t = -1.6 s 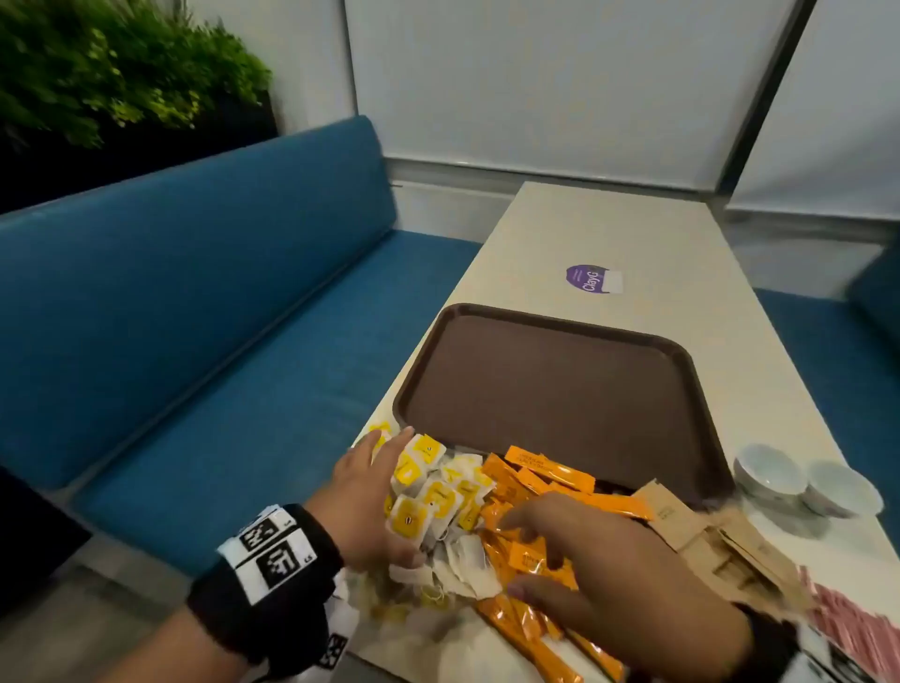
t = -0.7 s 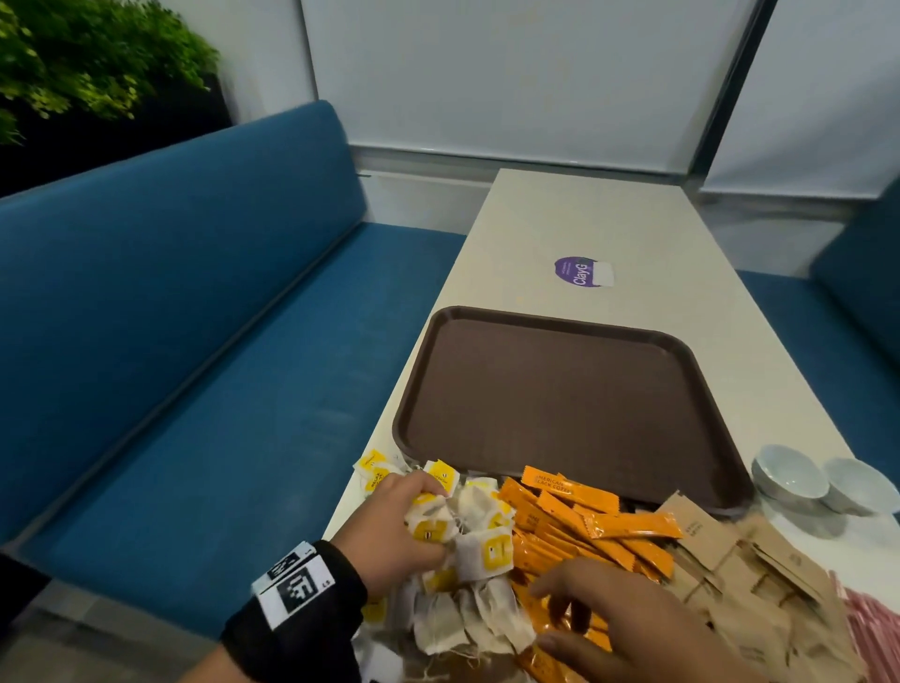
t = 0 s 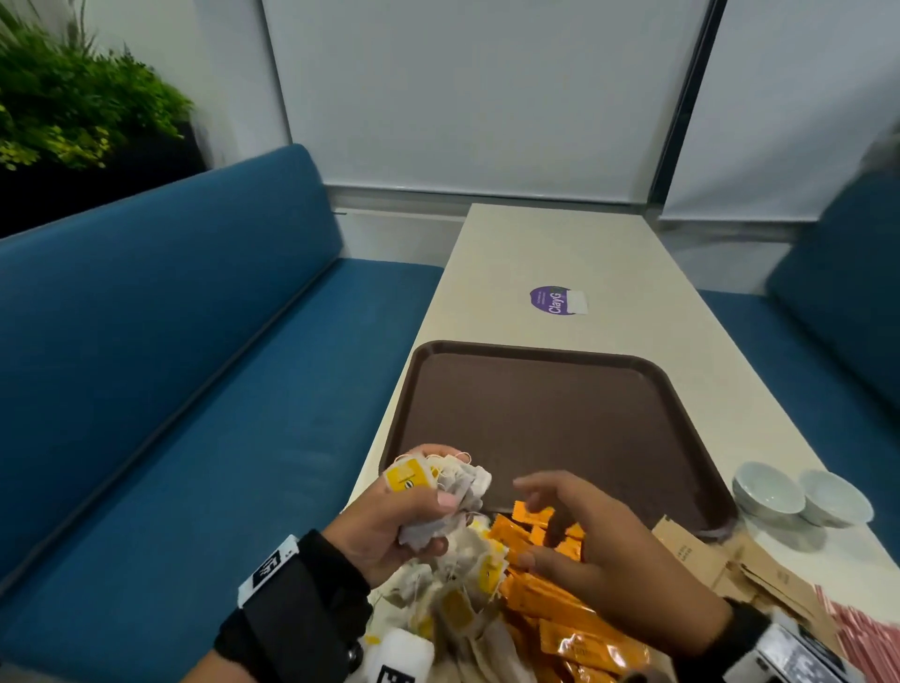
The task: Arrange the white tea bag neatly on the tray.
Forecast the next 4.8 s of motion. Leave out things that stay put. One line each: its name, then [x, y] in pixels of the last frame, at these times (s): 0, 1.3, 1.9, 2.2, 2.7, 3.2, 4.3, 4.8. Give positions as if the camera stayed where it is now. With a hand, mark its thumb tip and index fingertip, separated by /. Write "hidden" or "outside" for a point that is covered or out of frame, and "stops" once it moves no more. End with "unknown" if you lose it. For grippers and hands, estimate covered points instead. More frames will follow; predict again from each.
bunch of white tea bags: [437, 493] [457, 472] [381, 431] [362, 461] [357, 420] [394, 431] [410, 441] [379, 436]
white tea bag with yellow tag: hidden [518, 432] [455, 324] [439, 346] [434, 350] [434, 350] [434, 350] hidden
white tea bag with yellow tag: hidden hidden hidden hidden hidden [427, 413] [483, 375] [432, 357]
left hand: [455, 519]/[471, 465] [474, 485]/[490, 473] [370, 445]/[408, 408] [375, 469]/[359, 491] [343, 447]/[384, 407] [391, 431]/[427, 404] [423, 437]/[448, 418] [386, 462]/[420, 427]
right hand: [507, 550]/[507, 490] [519, 452]/[497, 429] [464, 337]/[463, 336] [450, 356]/[451, 353] [451, 345]/[456, 329] [438, 428]/[428, 406] [480, 394]/[476, 377] [441, 366]/[431, 359]

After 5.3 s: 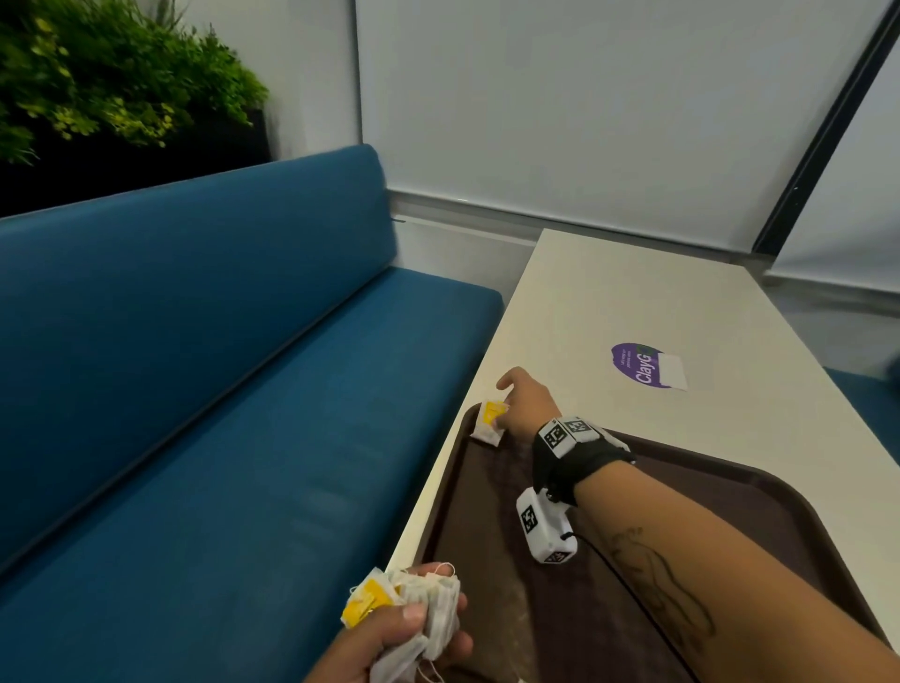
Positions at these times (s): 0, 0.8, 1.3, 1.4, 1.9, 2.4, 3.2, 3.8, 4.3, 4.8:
bunch of white tea bags: [404, 622] [392, 634] outside outside outside [403, 608] [446, 624] outside [464, 681] [433, 621]
white tea bag with yellow tag: outside outside outside outside [543, 531] [485, 436] [487, 435] [487, 435] [487, 435] hidden
white tea bag with yellow tag: hidden hidden hidden hidden hidden [365, 578] [409, 591] [468, 635] [509, 486] [483, 444]
right hand: [501, 424]/[504, 390] [502, 427]/[512, 409] outside/[548, 673] outside [556, 522]/[550, 515] [488, 441]/[490, 426] [467, 490]/[465, 483] [481, 603]/[494, 616] [534, 460]/[537, 472] [490, 431]/[485, 436]

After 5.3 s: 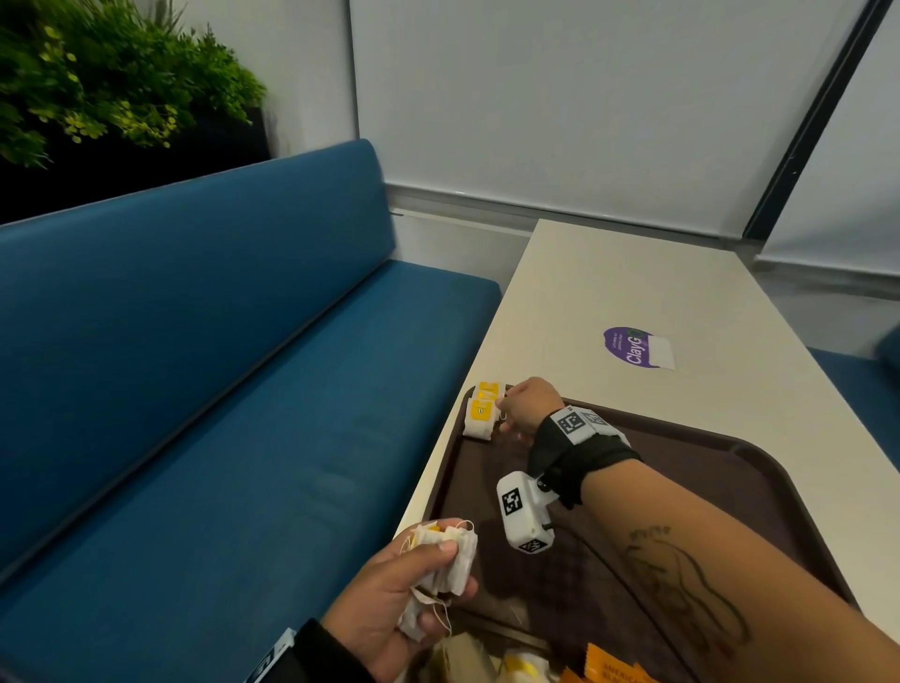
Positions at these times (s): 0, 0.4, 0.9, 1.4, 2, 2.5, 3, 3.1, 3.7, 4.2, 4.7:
bunch of white tea bags: [440, 563] [463, 575] [466, 598] [447, 605] [437, 548] [427, 558] [428, 558] [434, 556] [469, 574] [452, 593] [461, 572]
white tea bag with yellow tag: hidden hidden [507, 599] [485, 600] [504, 479] [480, 431] stops
white tea bag with yellow tag: hidden hidden hidden hidden hidden hidden hidden hidden [484, 564] [465, 580] [470, 521]
left hand: [460, 559]/[474, 532] [483, 553]/[490, 528] [490, 573]/[502, 545] [467, 563]/[482, 547] [436, 522]/[448, 513] [422, 532]/[434, 521] [431, 547]/[439, 514] [438, 548]/[444, 513] [472, 566]/[473, 532] [494, 600]/[488, 549] [484, 534]/[487, 527]
right hand: [496, 402]/[499, 405] [460, 523]/[487, 514] [527, 604]/[522, 555] [482, 610]/[495, 559] [512, 479]/[511, 477] [494, 414]/[491, 420] [482, 418]/[492, 422] [466, 430]/[486, 437] [496, 579]/[497, 536] [468, 555]/[479, 559] [478, 498]/[481, 507]

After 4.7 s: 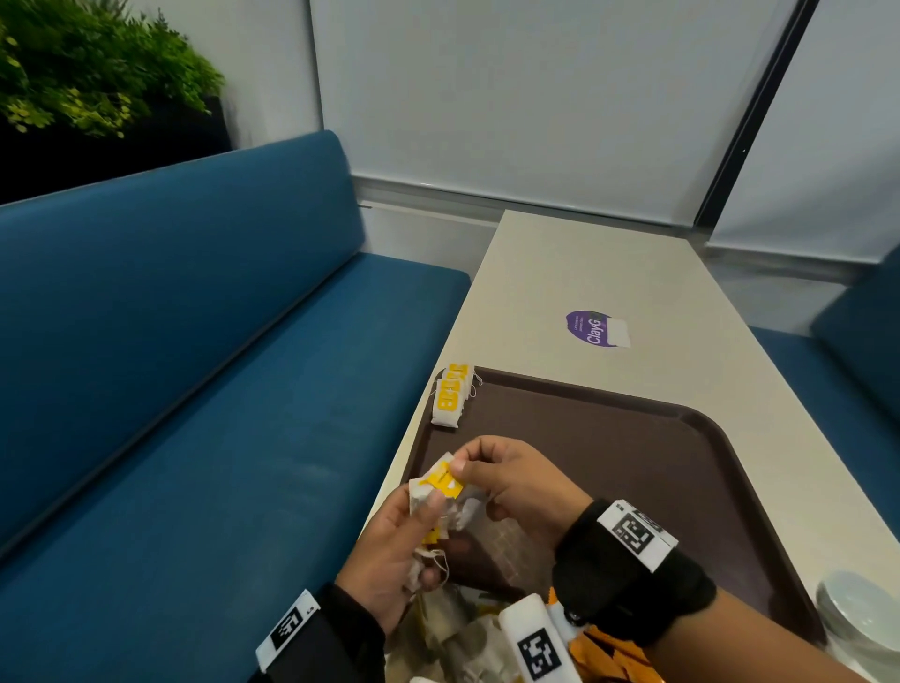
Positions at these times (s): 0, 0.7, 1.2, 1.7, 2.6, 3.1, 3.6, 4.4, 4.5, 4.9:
bunch of white tea bags: [433, 528] [422, 518] [398, 523] [417, 521] [414, 531] [399, 500] [399, 515] [420, 530] [423, 537] [410, 547]
white tea bag with yellow tag: [440, 482] [460, 422] [444, 414] [444, 417] [444, 417] [444, 417] hidden hidden hidden hidden
white tea bag with yellow tag: hidden hidden hidden [428, 527] [442, 542] [441, 480] [444, 426] [442, 433] stops
white tea bag with yellow tag: hidden hidden hidden hidden hidden [400, 493] [400, 507] [432, 519] [437, 528] [433, 511]
left hand: [453, 492]/[456, 489] [424, 503]/[430, 499] [409, 521]/[410, 500] [450, 538]/[427, 491] [436, 516]/[435, 496] [413, 492]/[414, 481] [406, 504]/[407, 496] [443, 524]/[439, 508] [452, 532]/[446, 514] [445, 535]/[445, 528]
right hand: [448, 463]/[451, 471] [466, 419]/[464, 418] [458, 408]/[455, 412] [423, 495]/[446, 499] [447, 500]/[451, 483] [446, 464]/[459, 465] [447, 415]/[453, 417] [433, 515]/[432, 490] [439, 529]/[442, 507] [439, 510]/[457, 510]

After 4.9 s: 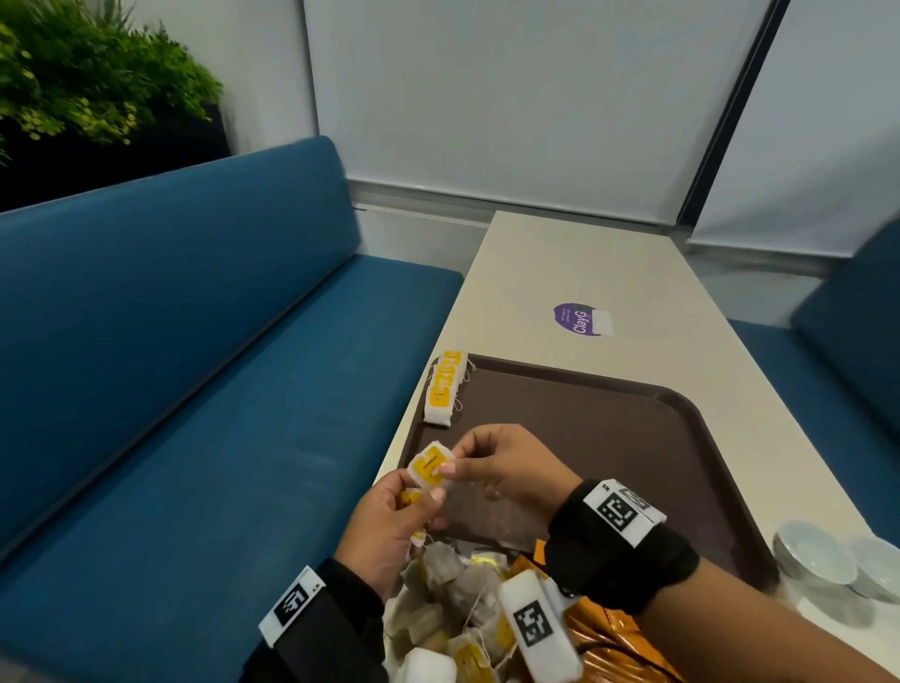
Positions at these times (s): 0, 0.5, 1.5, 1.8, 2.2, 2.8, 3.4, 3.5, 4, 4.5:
bunch of white tea bags: [412, 500] [401, 489] [414, 489] [440, 503] hidden hidden hidden hidden hidden hidden
white tea bag with yellow tag: [432, 466] [440, 423] [437, 413] [437, 413] [437, 413] [437, 413] hidden hidden hidden hidden
white tea bag with yellow tag: hidden hidden [416, 474] [438, 484] [453, 500] [443, 498] [438, 421] stops
left hand: [443, 489]/[443, 484] [422, 486]/[425, 471] [451, 496]/[438, 448] [466, 492]/[463, 449] [474, 515]/[467, 462] [434, 483]/[434, 488] [420, 482]/[429, 456] [416, 487]/[425, 457] [406, 498]/[418, 457] [416, 441]/[456, 430]
right hand: [437, 466]/[453, 465] [448, 422]/[454, 424] [445, 481]/[431, 456] [454, 489]/[459, 468] [460, 495]/[463, 475] [461, 481]/[443, 477] [442, 424]/[448, 421] [440, 421]/[445, 415] [435, 413]/[451, 414] [442, 509]/[464, 493]

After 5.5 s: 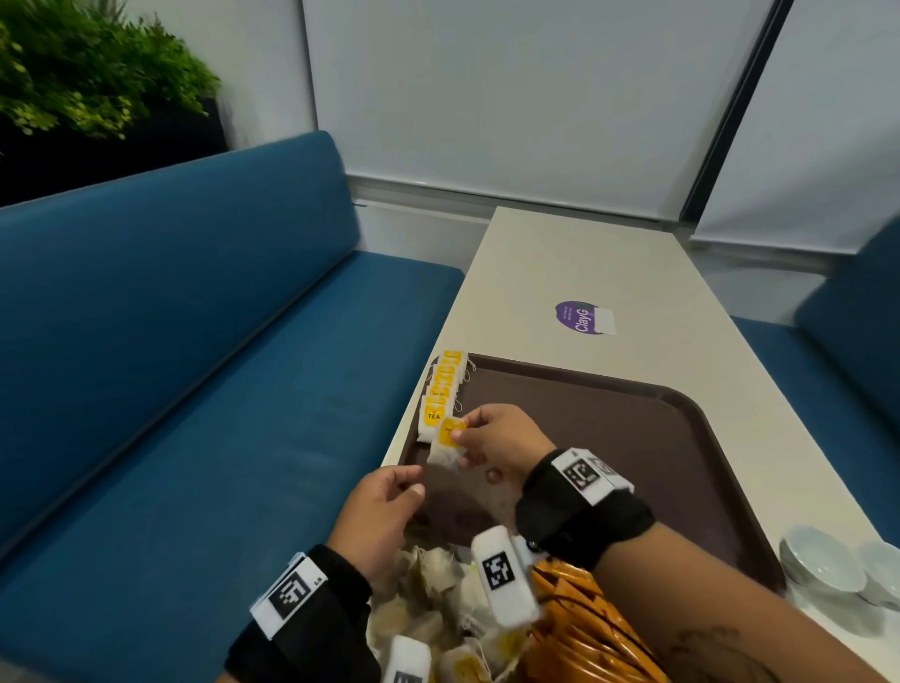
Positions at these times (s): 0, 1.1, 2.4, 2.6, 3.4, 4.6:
white tea bag with yellow tag: [449, 441] [430, 439] stops
bunch of white tea bags: hidden [449, 599] [482, 620] [487, 614] [465, 577] [463, 540]
left hand: [419, 482]/[427, 466] [421, 557]/[411, 508] [473, 652]/[479, 563] [479, 653]/[480, 591] [473, 585]/[453, 548] [481, 512]/[492, 517]
right hand: [451, 432]/[456, 433] [474, 581]/[478, 512] [495, 641]/[474, 574] [504, 639]/[489, 569] [524, 570]/[524, 535] [527, 518]/[546, 510]

